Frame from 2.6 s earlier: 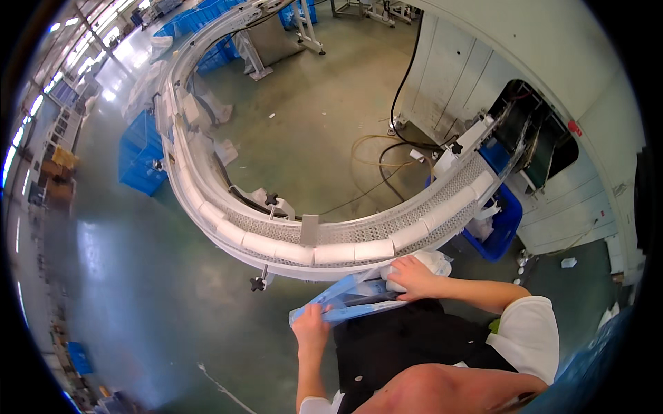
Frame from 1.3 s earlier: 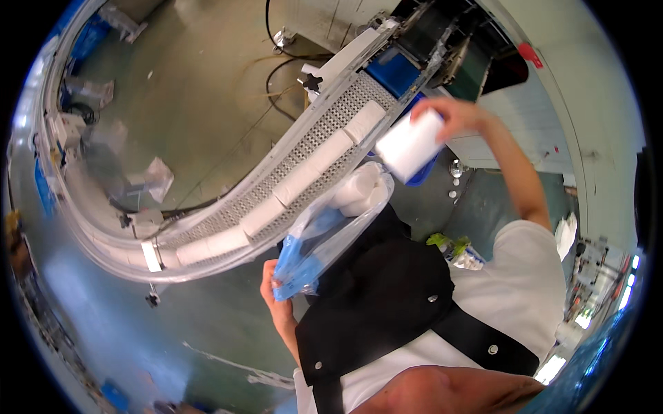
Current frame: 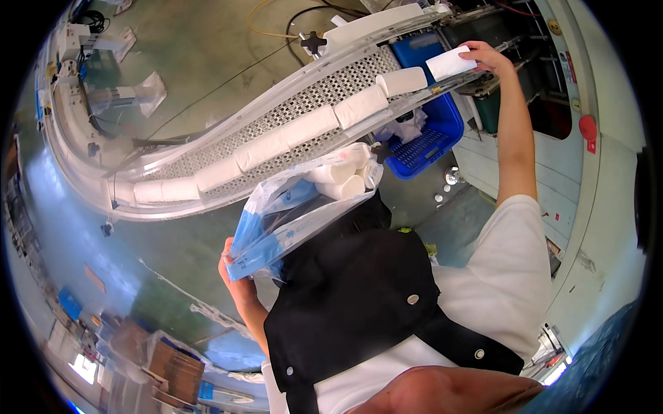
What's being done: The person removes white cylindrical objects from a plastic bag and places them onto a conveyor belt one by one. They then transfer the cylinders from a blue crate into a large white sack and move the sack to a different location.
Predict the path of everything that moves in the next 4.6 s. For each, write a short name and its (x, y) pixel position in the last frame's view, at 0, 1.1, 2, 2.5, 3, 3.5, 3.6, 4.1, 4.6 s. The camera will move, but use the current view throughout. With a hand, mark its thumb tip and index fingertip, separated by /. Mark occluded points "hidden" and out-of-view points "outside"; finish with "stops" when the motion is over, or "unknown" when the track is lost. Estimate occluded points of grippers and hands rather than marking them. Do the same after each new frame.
blue and clear plastic bag: (295, 212) (295, 220) (259, 246) (233, 238) (243, 232) (241, 215) (234, 217) (257, 219) (214, 269)
pair of white paper rolls: (451, 64) (422, 80) stops
pair of white paper rolls: hidden hidden (306, 205) (315, 205) (393, 221) (372, 204) (373, 205) (358, 209) (285, 259)
left hand: (224, 254)/(234, 235) (276, 281)/(253, 254) (230, 306)/(216, 269) (200, 283)/(186, 257) (199, 239)/(183, 220) (280, 212)/(288, 201) (282, 205)/(284, 188) (304, 215)/(276, 190) (245, 274)/(201, 238)
right hand: (459, 53)/(456, 49) (334, 221)/(321, 216) (332, 212)/(302, 194) (354, 203)/(317, 164) (414, 184)/(356, 178) (378, 174)/(331, 176) (385, 166)/(333, 178) (362, 173)/(310, 196) (261, 264)/(235, 258)

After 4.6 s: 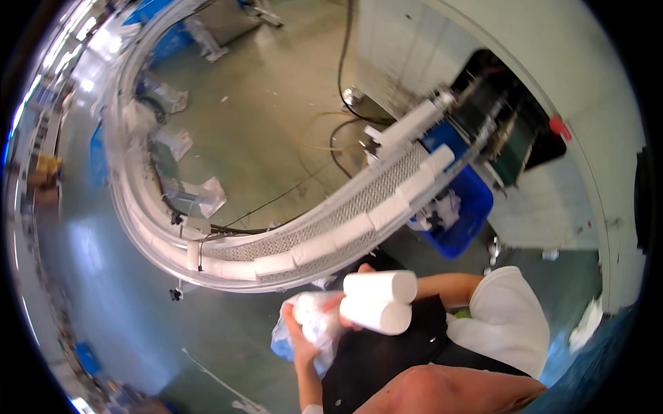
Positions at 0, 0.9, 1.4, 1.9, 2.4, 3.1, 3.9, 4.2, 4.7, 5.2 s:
blue and clear plastic bag: (305, 326) (266, 381) (262, 370) (255, 346) (236, 333) (254, 348) (260, 322) (266, 327) (264, 330) (219, 338)
pair of white paper rolls: (378, 301) (349, 212) (308, 255) (292, 258) (255, 261) (255, 261) hidden hidden hidden hidden
pair of white paper rolls: hidden (278, 375) (272, 365) (266, 341) (259, 320) (245, 333) (284, 275) (297, 263) (324, 255) (221, 274)
left hand: (336, 328)/(293, 300) (267, 393)/(246, 362) (256, 383)/(241, 354) (247, 355)/(236, 327) (268, 331)/(240, 302) (226, 348)/(214, 320) (267, 286)/(251, 274) (271, 292)/(248, 286) (268, 295)/(251, 290) (231, 330)/(223, 325)
right hand: (362, 300)/(328, 313) (355, 204)/(355, 203) (309, 252)/(315, 247) (310, 257)/(306, 247) (267, 289)/(254, 280) (285, 333)/(284, 329) (302, 289)/(281, 262) (309, 272)/(300, 252) (329, 257)/(329, 249) (247, 331)/(238, 317)

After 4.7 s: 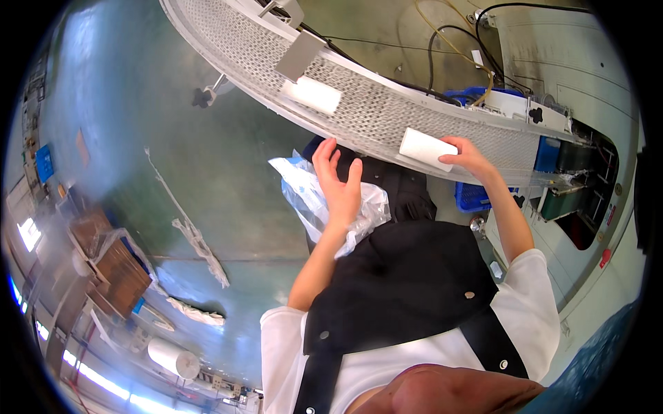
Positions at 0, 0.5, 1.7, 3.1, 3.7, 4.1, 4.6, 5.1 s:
blue and clear plastic bag: (326, 202) (246, 186) (87, 44) hidden hidden hidden hidden hidden
pair of white paper rolls: (428, 150) (305, 99) hidden hidden hidden hidden hidden hidden
left hand: (357, 161)/(335, 141) (271, 181)/(264, 170) (82, 47)/(85, 44) unknown
right hand: (437, 159)/(432, 146) (317, 204)/(304, 172) (80, 53)/(77, 39) unknown

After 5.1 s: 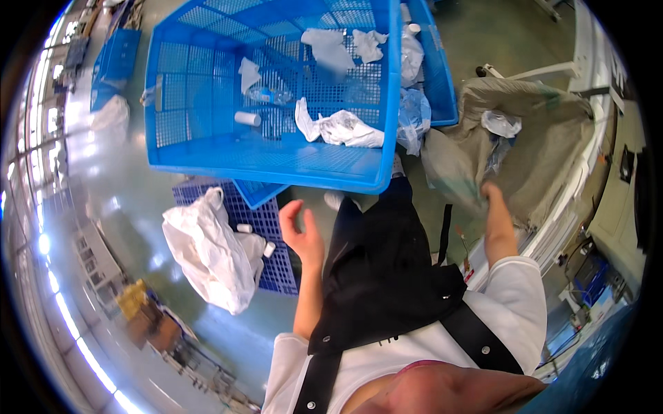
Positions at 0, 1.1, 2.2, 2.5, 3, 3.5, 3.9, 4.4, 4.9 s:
crumpled white paper scraps: (340, 126) (337, 130) (340, 52) (344, 65) (305, 56) (109, 192) hidden hidden hidden
left hand: (308, 212)/(300, 204) (195, 157)/(190, 149) (310, 64)/(308, 42) (331, 71)/(329, 56) (291, 42)/(303, 37) (118, 183)/(106, 174) (230, 298)/(230, 301) (229, 249)/(228, 248) (273, 237)/(271, 234)
right hand: (481, 189)/(484, 186) (365, 140)/(340, 123) (368, 64)/(366, 41) (357, 75)/(355, 55) (316, 49)/(323, 32) (125, 175)/(110, 158) (174, 257)/(166, 250) (226, 89)/(228, 85) (261, 125)/(261, 108)

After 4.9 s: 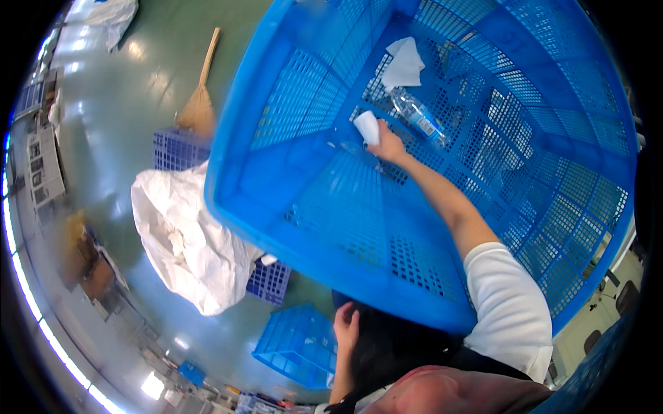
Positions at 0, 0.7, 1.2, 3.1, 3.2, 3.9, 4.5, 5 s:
single white paper roll: (368, 128) (229, 325) hidden hidden hidden hidden hidden hidden
large blue plastic crate: (425, 155) (425, 155) (459, 148) outside stops
blue crate with cardboard liner: (313, 205) (313, 205) (313, 205) (313, 205) (313, 205) (313, 205) (374, 174) (375, 249)
left hand: (354, 312)/(347, 304) (229, 330)/(234, 301) (305, 289)/(298, 280) (259, 294)/(255, 290) (267, 295)/(262, 291) (317, 295)/(315, 285) (371, 224)/(370, 217) (349, 235)/(339, 236)
right hand: (369, 146)/(377, 120) (352, 295)/(343, 285) (428, 163)/(426, 143) (184, 233)/(181, 227) (205, 252)/(201, 246) (408, 315)/(411, 310) (380, 336)/(384, 332) (392, 322)/(396, 315)

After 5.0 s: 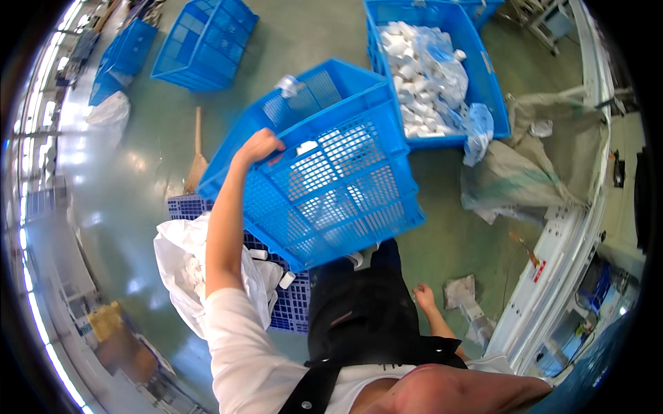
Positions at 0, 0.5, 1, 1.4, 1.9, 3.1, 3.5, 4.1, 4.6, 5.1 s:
blue crate with cardboard liner: (316, 166) (347, 165) (302, 178) (200, 227) (205, 323) (190, 305) (186, 197) (287, 91) stops
left hand: (283, 151)/(280, 158) (295, 130)/(294, 128) (234, 227)/(235, 222) (214, 374)/(212, 372) (259, 378)/(253, 372) (264, 364)/(260, 359) (223, 293)/(208, 285) (273, 306)/(272, 296) (331, 297)/(331, 296) (292, 272)/(292, 278)
right hand: (413, 289)/(417, 282) (386, 240)/(385, 238) (385, 238)/(381, 230) (322, 211)/(314, 191) (173, 367)/(154, 352) (151, 298)/(138, 289) (313, 112)/(311, 110) (334, 175)/(335, 174) (309, 235)/(309, 231) (289, 225)/(289, 219)

